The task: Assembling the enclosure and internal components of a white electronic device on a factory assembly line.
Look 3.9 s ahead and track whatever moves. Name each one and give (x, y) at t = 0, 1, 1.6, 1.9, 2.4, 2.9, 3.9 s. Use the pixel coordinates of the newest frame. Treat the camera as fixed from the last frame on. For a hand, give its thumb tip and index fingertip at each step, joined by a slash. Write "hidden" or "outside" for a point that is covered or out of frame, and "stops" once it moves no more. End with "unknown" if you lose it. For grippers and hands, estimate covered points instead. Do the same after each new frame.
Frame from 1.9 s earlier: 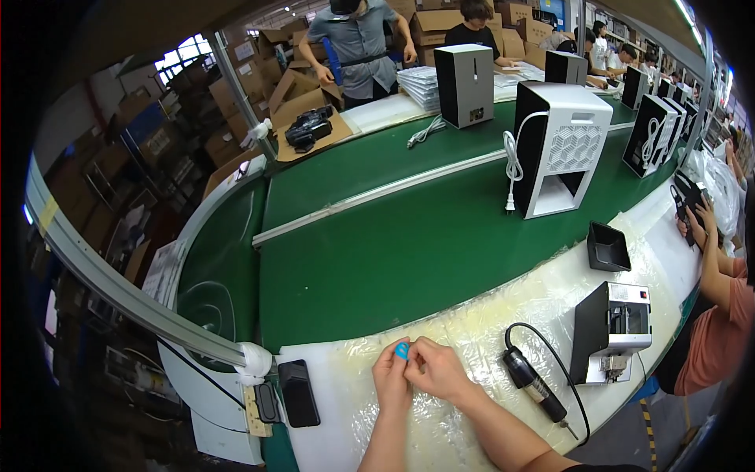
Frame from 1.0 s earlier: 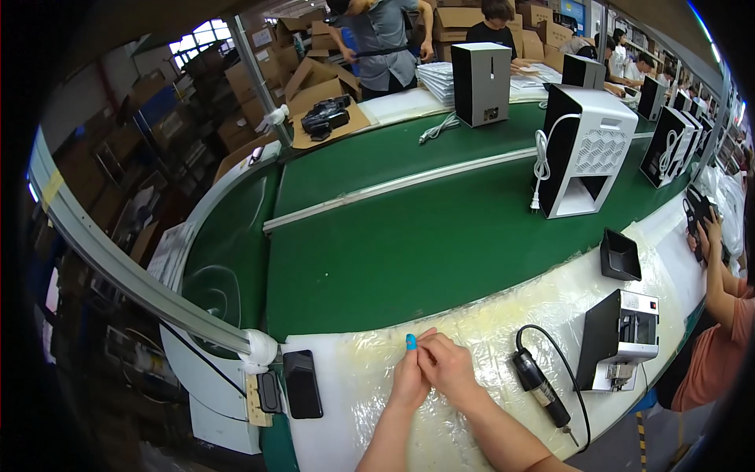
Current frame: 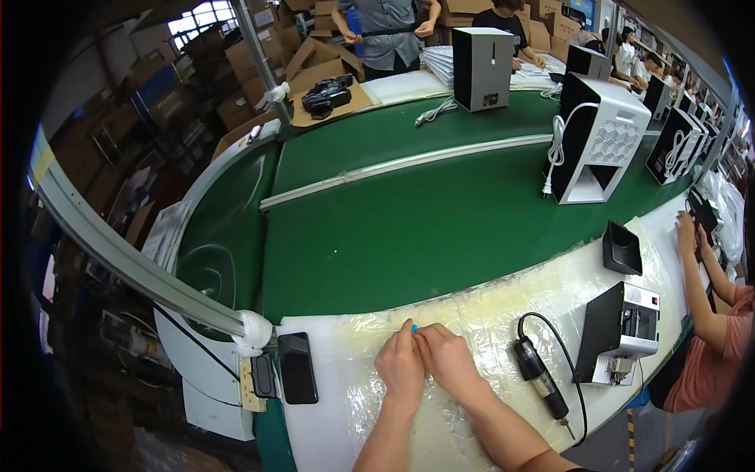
left hand: (414, 338)/(410, 322) (406, 325)/(413, 315) (410, 328)/(418, 316) (406, 327)/(412, 321) (410, 335)/(406, 324) (423, 345)/(422, 335) (410, 325)/(436, 339)
right hand: (422, 341)/(421, 337) (418, 337)/(421, 334) (422, 341)/(428, 339) (420, 343)/(423, 341) (422, 348)/(423, 340) (431, 350)/(436, 346) (428, 342)/(430, 336)

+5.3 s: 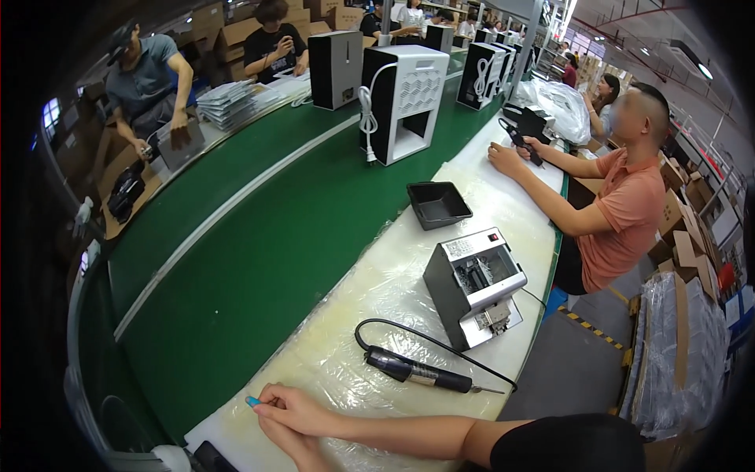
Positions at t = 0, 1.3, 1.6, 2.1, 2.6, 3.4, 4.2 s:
left hand: (258, 401)/(273, 394) (268, 395)/(272, 389) (250, 397)/(261, 382) (261, 396)/(289, 374) (274, 391)/(285, 375) (260, 397)/(259, 391) (278, 401)/(275, 400)
right hand: (258, 407)/(261, 406) (279, 416)/(278, 408) (277, 388)/(271, 384) (274, 402)/(266, 397) (284, 398)/(285, 396) (275, 396)/(268, 390) (283, 395)/(279, 392)

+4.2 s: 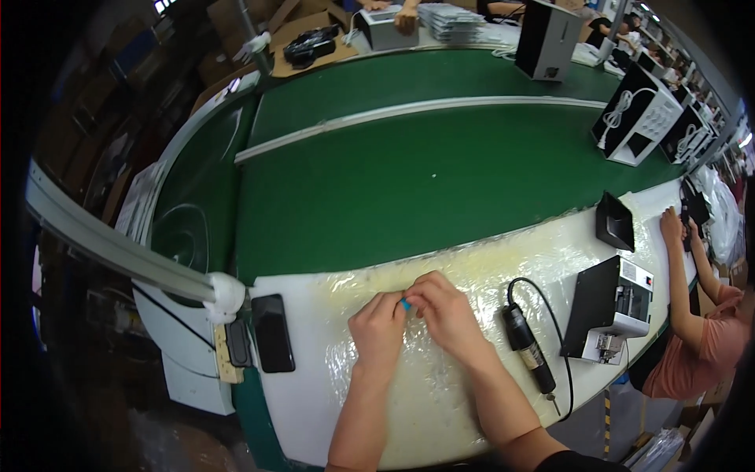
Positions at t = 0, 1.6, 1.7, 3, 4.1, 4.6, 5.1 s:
left hand: (400, 298)/(400, 296) (377, 286)/(385, 281) (376, 286)/(384, 281) (407, 291)/(414, 282) (392, 285)/(419, 285) (376, 285)/(387, 281) (392, 296)/(389, 287)
right hand: (416, 297)/(413, 292) (394, 296)/(392, 288) (393, 297)/(392, 288) (413, 294)/(414, 292) (409, 300)/(411, 296) (402, 315)/(401, 309) (409, 309)/(411, 303)

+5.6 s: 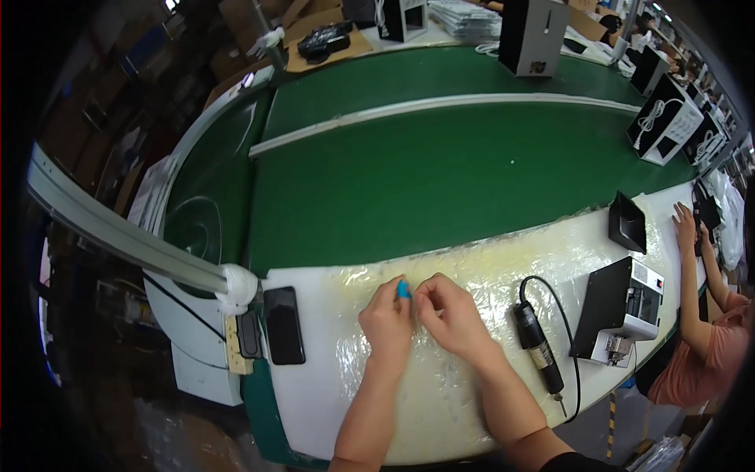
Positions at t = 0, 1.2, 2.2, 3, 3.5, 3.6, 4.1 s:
left hand: (404, 291)/(402, 280) (409, 309)/(417, 311) (400, 305)/(403, 300) (399, 306)/(403, 300) (401, 310)/(409, 313) (402, 309)/(410, 313) (406, 307)/(413, 309)
right hand: (421, 298)/(425, 296) (404, 284)/(391, 296) (400, 289)/(391, 297) (402, 286)/(390, 296) (408, 293)/(399, 304) stops

